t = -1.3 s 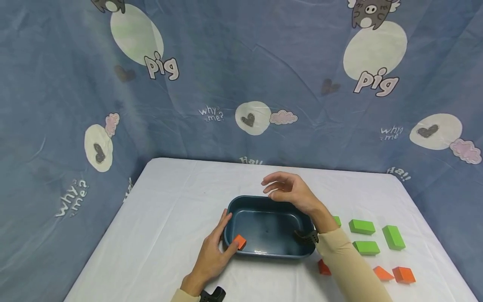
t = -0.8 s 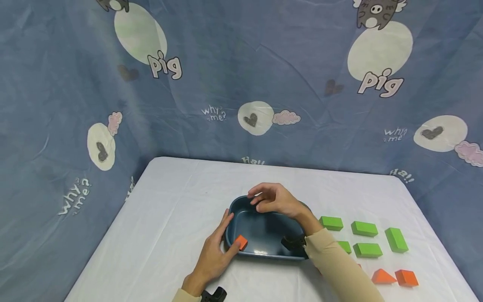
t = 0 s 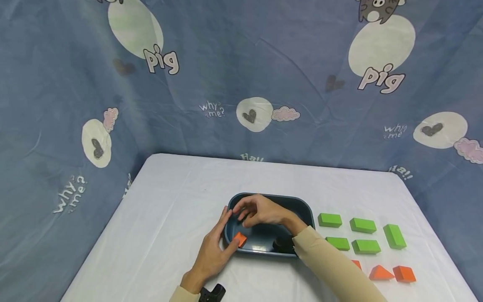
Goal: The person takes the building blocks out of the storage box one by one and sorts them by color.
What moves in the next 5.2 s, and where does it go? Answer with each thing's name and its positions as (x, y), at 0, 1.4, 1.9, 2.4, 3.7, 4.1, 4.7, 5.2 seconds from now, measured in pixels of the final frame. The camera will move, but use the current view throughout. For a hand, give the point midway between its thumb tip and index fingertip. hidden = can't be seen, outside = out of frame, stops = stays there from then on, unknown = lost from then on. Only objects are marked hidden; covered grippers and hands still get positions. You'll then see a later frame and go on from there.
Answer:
orange cube block: (240, 239) (246, 240) (244, 231) (256, 217) (338, 213) (371, 221) (409, 236) (428, 253)
right hand: (232, 219) (238, 241) (239, 233) (247, 218) (328, 213) (359, 220) (395, 233) (412, 251)

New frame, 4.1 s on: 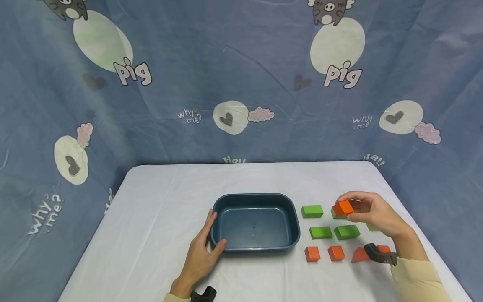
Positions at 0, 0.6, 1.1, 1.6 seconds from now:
orange cube block: (343, 208) (378, 218) (398, 232) (402, 245)
right hand: (334, 209) (367, 217) (385, 232) (389, 243)

